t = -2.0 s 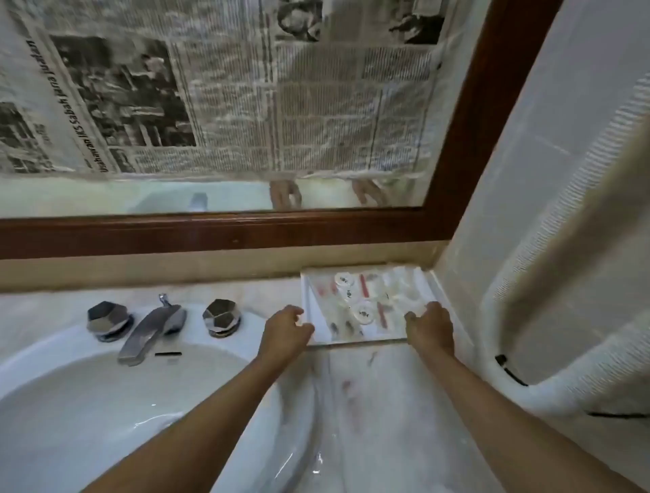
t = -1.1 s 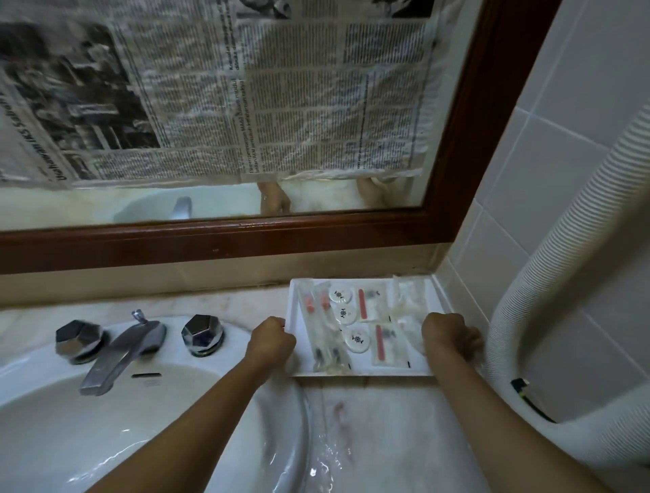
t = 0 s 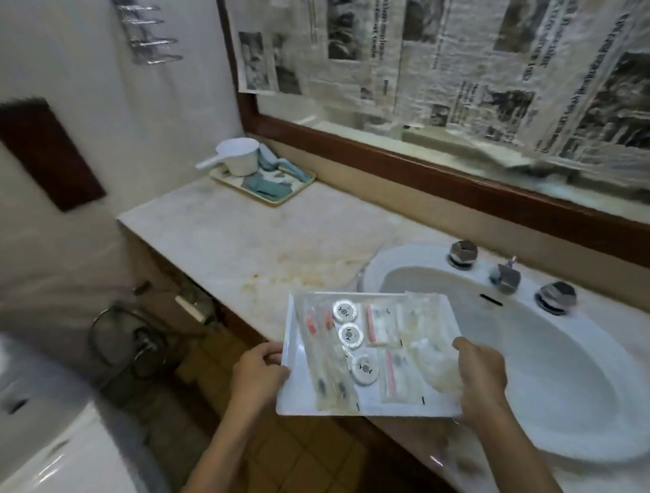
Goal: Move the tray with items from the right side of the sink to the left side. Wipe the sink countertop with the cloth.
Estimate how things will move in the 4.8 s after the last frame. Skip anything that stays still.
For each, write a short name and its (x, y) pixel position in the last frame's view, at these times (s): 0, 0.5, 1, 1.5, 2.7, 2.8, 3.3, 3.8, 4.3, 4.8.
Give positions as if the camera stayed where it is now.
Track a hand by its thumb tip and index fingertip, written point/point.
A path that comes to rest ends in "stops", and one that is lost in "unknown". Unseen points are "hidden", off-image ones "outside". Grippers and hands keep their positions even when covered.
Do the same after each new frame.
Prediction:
white tray with toiletries: (371, 354) (224, 315) (179, 255) (179, 229) (176, 211) stops
green cloth: (266, 186) (266, 186) (266, 186) (266, 186) (259, 184) (263, 188) (262, 174) (314, 250) (342, 257) (351, 228)
left hand: (284, 374)/(292, 348) (142, 348)/(140, 334) (113, 279)/(113, 272) (136, 245)/(129, 243) (202, 226)/(212, 224) (206, 231)/(216, 228) (208, 235)/(219, 228) (227, 237)/(233, 225) (264, 222)/(269, 216) (265, 223)/(270, 217)
right hand: (456, 341)/(451, 357) (281, 276)/(278, 288) (216, 215)/(217, 221) (206, 192)/(215, 196) (251, 185)/(258, 182) (261, 187)/(268, 180) (267, 173)/(265, 170) (314, 238)/(314, 230) (329, 254)/(350, 250) (334, 226)/(350, 219)

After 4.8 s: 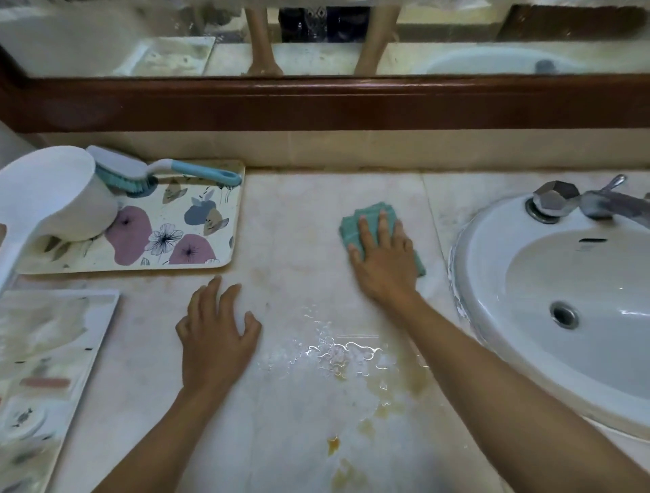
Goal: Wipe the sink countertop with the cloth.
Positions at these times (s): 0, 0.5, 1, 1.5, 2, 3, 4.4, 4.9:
green cloth: (374, 232) (381, 239) (363, 296) (286, 364) (275, 397) (326, 386) (385, 264) (378, 280)
left hand: (248, 317)/(236, 291) (246, 315)/(234, 292) (247, 319)/(238, 289) (185, 428)/(175, 388) (183, 428)/(172, 391) (183, 418)/(169, 391) (290, 350)/(274, 323) (296, 350)/(274, 324)
right hand: (354, 247)/(365, 220) (364, 250)/(372, 224) (359, 321)/(353, 284) (288, 402)/(269, 363) (275, 443)/(253, 400) (315, 428)/(314, 376) (382, 286)/(382, 254) (380, 303)/(375, 268)

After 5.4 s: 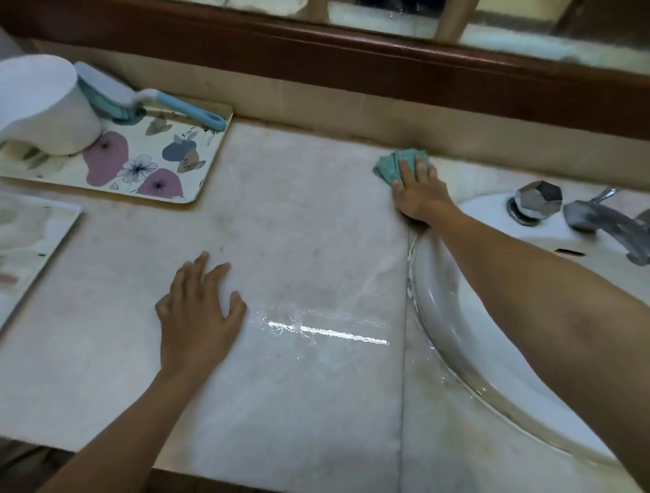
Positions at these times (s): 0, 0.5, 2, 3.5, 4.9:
green cloth: (402, 168) (340, 311) (459, 443) outside outside
left hand: (235, 295)/(223, 270) (236, 295)/(224, 271) (331, 366)/(325, 330) outside outside
right hand: (396, 180)/(406, 160) (331, 344)/(337, 302) (437, 468)/(456, 412) outside outside

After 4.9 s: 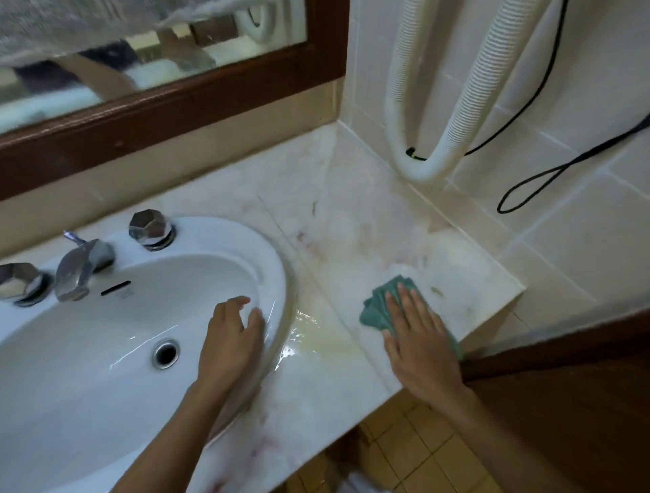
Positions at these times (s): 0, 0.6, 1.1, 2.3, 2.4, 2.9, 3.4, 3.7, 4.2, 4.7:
green cloth: (394, 305) (339, 261) (390, 263) (377, 243) (379, 203) (272, 189) (388, 249) (345, 247) (272, 428) outside
left hand: (255, 311)/(252, 302) (249, 307)/(252, 314) (248, 309)/(247, 329) (279, 271)/(258, 255) (284, 269)/(255, 253) (282, 269)/(255, 254) (276, 268)/(259, 258) (284, 357)/(265, 333) outside outside
right hand: (389, 329)/(394, 292) (331, 278)/(334, 249) (375, 278)/(389, 249) (380, 264)/(369, 237) (379, 220)/(377, 199) (270, 202)/(261, 181) (391, 270)/(380, 240) (341, 268)/(336, 238) (280, 465)/(254, 418) outside/(190, 472)

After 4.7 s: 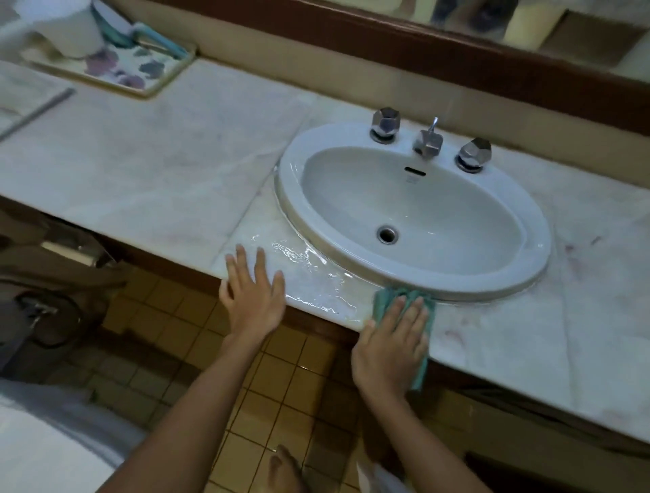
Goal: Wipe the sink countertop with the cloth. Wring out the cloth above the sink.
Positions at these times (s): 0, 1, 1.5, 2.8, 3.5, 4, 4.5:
green cloth: (404, 315) (245, 252) (192, 231) (458, 148) (431, 177) (420, 209) (447, 279)
left hand: (276, 273)/(258, 247) (154, 215)/(154, 202) (149, 210)/(154, 200) (437, 143)/(464, 114) (421, 188)/(418, 187) (416, 224)/(406, 224) (399, 258)/(409, 235)
right hand: (372, 320)/(403, 302) (250, 275)/(239, 244) (184, 253)/(182, 223) (414, 128)/(435, 144) (440, 184)/(437, 179) (431, 216)/(431, 208) (451, 259)/(440, 282)

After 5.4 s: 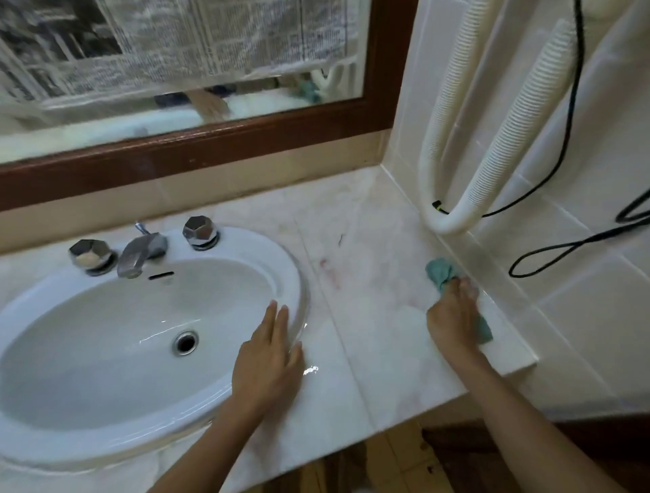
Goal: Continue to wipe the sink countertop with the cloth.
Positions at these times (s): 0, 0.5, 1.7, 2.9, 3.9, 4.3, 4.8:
green cloth: (452, 290) (405, 272) (374, 240) (361, 349) (457, 315) (349, 383) (318, 366)
left hand: (297, 340)/(283, 308) (304, 277)/(280, 254) (289, 271)/(278, 258) (287, 273)/(279, 260) (287, 278)/(278, 264) (257, 387)/(253, 358) (155, 489)/(160, 455)
right hand: (447, 310)/(451, 290) (391, 285)/(392, 262) (370, 254)/(360, 234) (351, 380)/(337, 344) (434, 316)/(445, 290) (344, 421)/(326, 383) (295, 375)/(303, 340)

